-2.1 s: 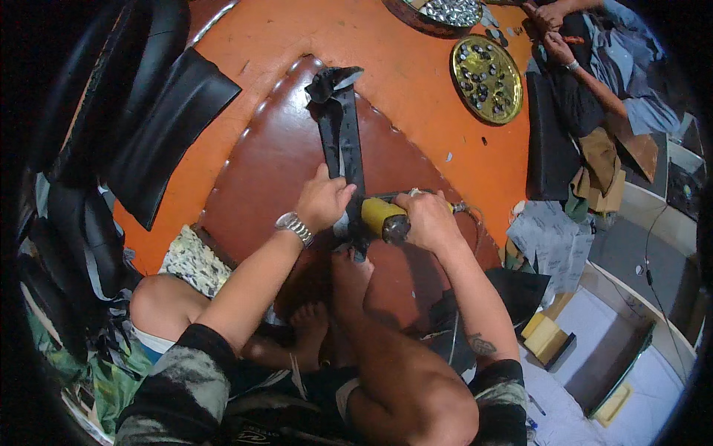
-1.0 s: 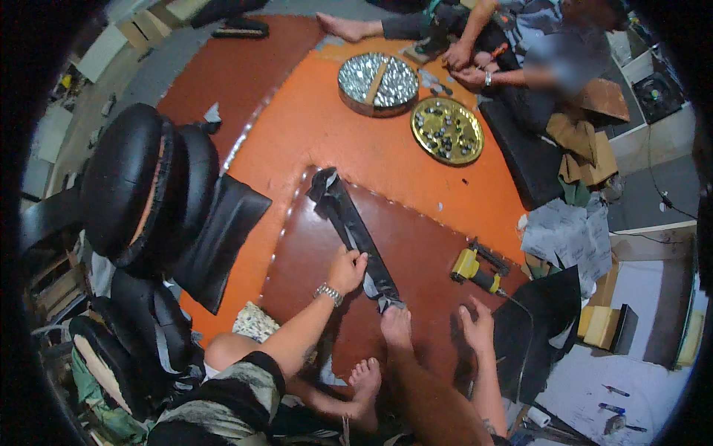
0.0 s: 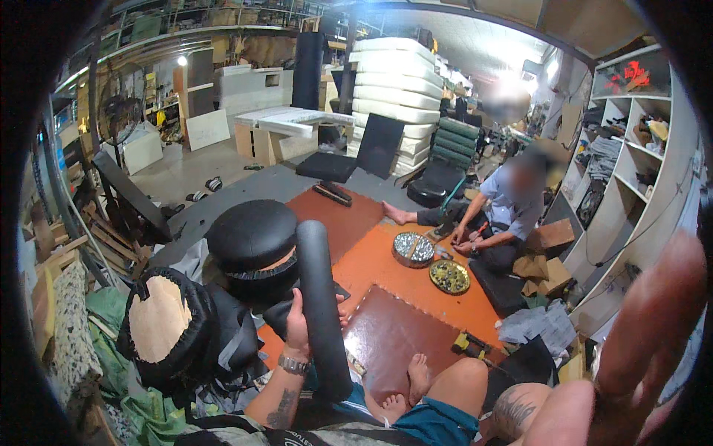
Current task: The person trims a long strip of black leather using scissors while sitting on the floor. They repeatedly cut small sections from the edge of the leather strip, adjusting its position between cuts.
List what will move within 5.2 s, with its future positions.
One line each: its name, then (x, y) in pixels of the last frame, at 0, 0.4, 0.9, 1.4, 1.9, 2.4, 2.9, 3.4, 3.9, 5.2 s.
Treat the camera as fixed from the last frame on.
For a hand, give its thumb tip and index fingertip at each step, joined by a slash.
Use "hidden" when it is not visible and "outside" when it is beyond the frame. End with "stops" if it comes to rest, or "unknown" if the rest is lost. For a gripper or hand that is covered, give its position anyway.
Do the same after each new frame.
long black leather-covered strip: (322, 309) (308, 307) (341, 322) (355, 325) (333, 335) (336, 331) (346, 320) (325, 329) (370, 350) (392, 372)
left hand: (290, 286)/(339, 297) (285, 291)/(316, 296) (324, 294)/(339, 295) (367, 310)/(362, 312) (345, 318)/(332, 314) (347, 309)/(336, 307) (363, 309)/(349, 300) (309, 251)/(307, 261) (372, 285)/(366, 292) (404, 300)/(402, 317)

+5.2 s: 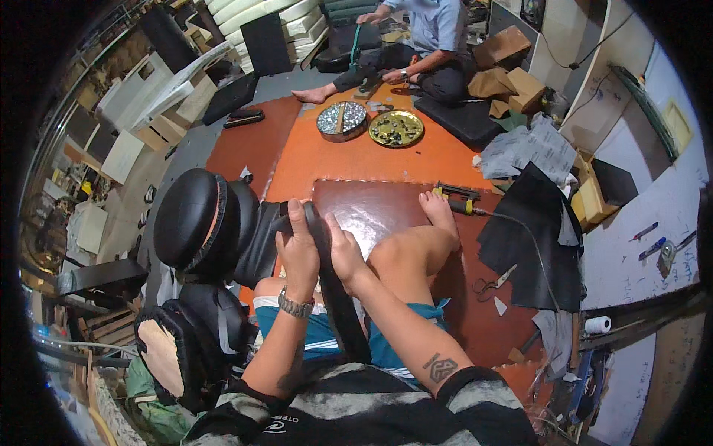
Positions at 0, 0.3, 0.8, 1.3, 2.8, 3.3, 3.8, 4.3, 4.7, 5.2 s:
long black leather-covered strip: (335, 292) (319, 288) (293, 280) (260, 265) (287, 277) (271, 291) (287, 281) (322, 277) (337, 273) (310, 251)
left hand: (294, 204)/(315, 219) (271, 211)/(297, 224) (256, 212)/(264, 220) (192, 193)/(204, 199) (245, 225)/(267, 240) (215, 233)/(231, 245) (234, 241)/(246, 242) (294, 250)/(297, 240) (315, 255)/(316, 242) (337, 268)/(311, 230)
right hand: (334, 211)/(306, 233) (321, 236)/(306, 253) (308, 262)/(303, 282) (298, 269)/(293, 280) (308, 269)/(299, 298) (297, 285)/(289, 316) (295, 270)/(283, 281) (314, 192)/(288, 209) (341, 182)/(310, 208) (460, 202)/(461, 206)

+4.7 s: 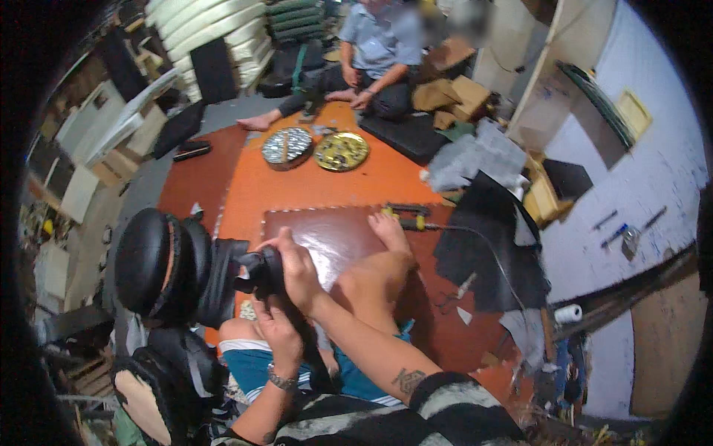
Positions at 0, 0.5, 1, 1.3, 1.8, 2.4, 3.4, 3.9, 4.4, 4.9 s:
long black leather-covered strip: (295, 318) (265, 299) (285, 345) (275, 343) (294, 344) (292, 344) (292, 344) (293, 348) (293, 350) (285, 353)
large metal scissors: (459, 291) (459, 291) (467, 291) (453, 296) (412, 311) (278, 345) (296, 331) (293, 342) (288, 355) (275, 370)
left hand: (271, 301)/(270, 287) (294, 312)/(264, 276) (300, 353)/(288, 332) (274, 345)/(270, 342) (300, 341)/(298, 335) (303, 351)/(298, 347) (299, 335)/(301, 332) (294, 336)/(298, 334) (295, 338)/(299, 337) (270, 339)/(274, 337)
right hand: (286, 229)/(259, 256) (410, 225)/(412, 228) (451, 295)/(465, 293) (396, 267)/(404, 254) (392, 249)/(386, 221) (346, 309)/(308, 292) (350, 312)/(316, 309) (339, 321)/(307, 323) (325, 347)/(308, 349) (306, 362)/(292, 361)

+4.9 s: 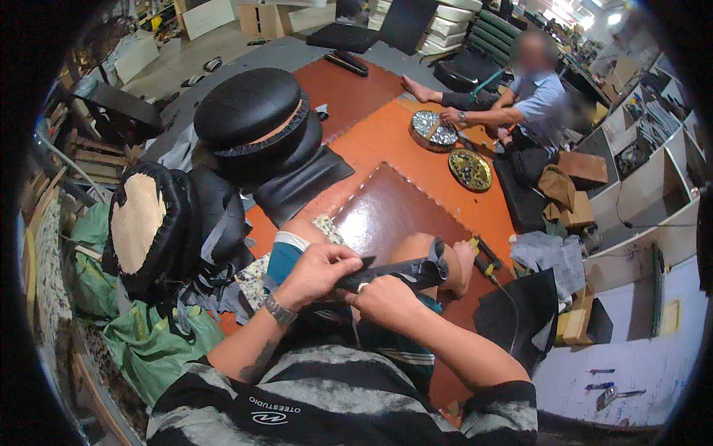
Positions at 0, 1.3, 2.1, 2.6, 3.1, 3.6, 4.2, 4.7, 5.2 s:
long black leather-covered strip: (356, 285) (407, 255) (409, 253) (406, 252) (403, 251) (403, 251) (404, 247) (402, 244) (407, 245)
large metal scissors: (340, 293) (394, 290) (391, 288) (388, 290) (389, 287) (394, 285) (391, 280) (390, 280) (396, 283)
left hand: (357, 265)/(357, 266) (399, 243)/(401, 232) (404, 236)/(409, 224) (405, 231)/(406, 229) (396, 238)/(397, 235) (408, 237)/(401, 238) (402, 237)/(399, 238) (400, 236)/(395, 238) (405, 243)/(401, 246)
right hand: (362, 305)/(346, 296) (391, 306)/(369, 308) (385, 300)/(363, 304) (384, 299)/(361, 303) (384, 301)/(361, 305) (388, 293)/(370, 311) (382, 281)/(367, 299) (379, 282)/(370, 302) (384, 285)/(378, 302)

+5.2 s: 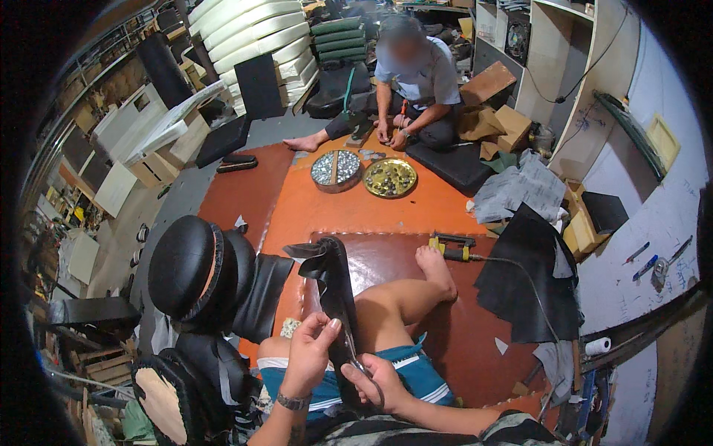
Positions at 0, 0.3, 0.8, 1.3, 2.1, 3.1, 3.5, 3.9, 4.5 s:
long black leather-covered strip: (341, 321) (347, 320) (342, 318) (337, 314) (325, 341) (257, 367) (275, 375) stops
large metal scissors: (354, 357) (357, 355) (355, 354) (362, 351) (345, 364) (309, 397) (295, 345) (294, 348) (306, 379)
left hand: (337, 321)/(336, 326) (341, 326)/(340, 329) (335, 335)/(333, 336) (330, 292)/(326, 282) (309, 328)/(312, 327) (222, 365)/(210, 355) (238, 361)/(232, 353) (249, 351)/(241, 346) (231, 338)/(245, 336)
right hand: (341, 368)/(352, 379) (345, 366)/(352, 374) (344, 366)/(348, 372) (346, 363)/(351, 364) (329, 379)/(331, 372) (298, 416)/(301, 399) (287, 377)/(290, 351) (281, 375)/(287, 353) (303, 403)/(306, 393)

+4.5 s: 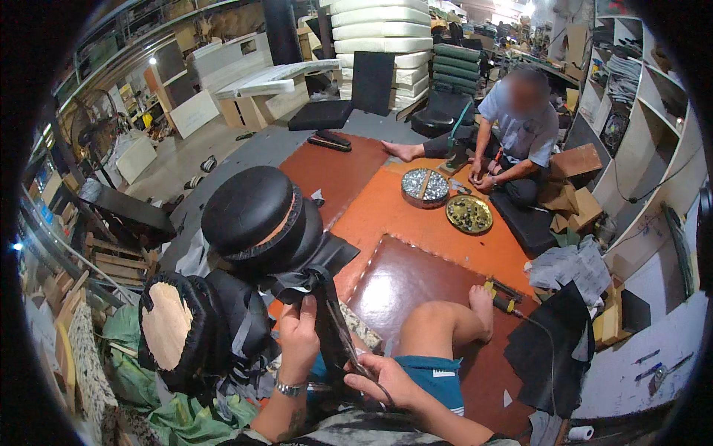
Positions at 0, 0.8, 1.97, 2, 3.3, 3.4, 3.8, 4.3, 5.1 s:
long black leather-covered strip: (334, 340) (336, 344) (337, 351) (337, 351) (346, 347) (344, 347) (341, 344) (383, 354) (367, 361)
large metal scissors: (354, 359) (348, 354) (350, 360) (351, 360) (359, 355) (356, 353) (361, 355) (547, 330) (497, 371)
left hand: (307, 294)/(320, 298) (319, 312)/(327, 301) (311, 298)/(326, 302) (312, 299)/(328, 302) (330, 326)/(337, 307) (327, 326)/(335, 305) (312, 300)/(320, 290) (412, 324)/(407, 328) (426, 361)/(428, 330)
right hand: (344, 380)/(345, 372) (332, 365)/(340, 368) (338, 372)/(341, 374) (338, 372)/(342, 374) (339, 370)/(345, 366) (340, 367)/(345, 362) (350, 380)/(351, 376) outside/(437, 358) (476, 382)/(486, 377)

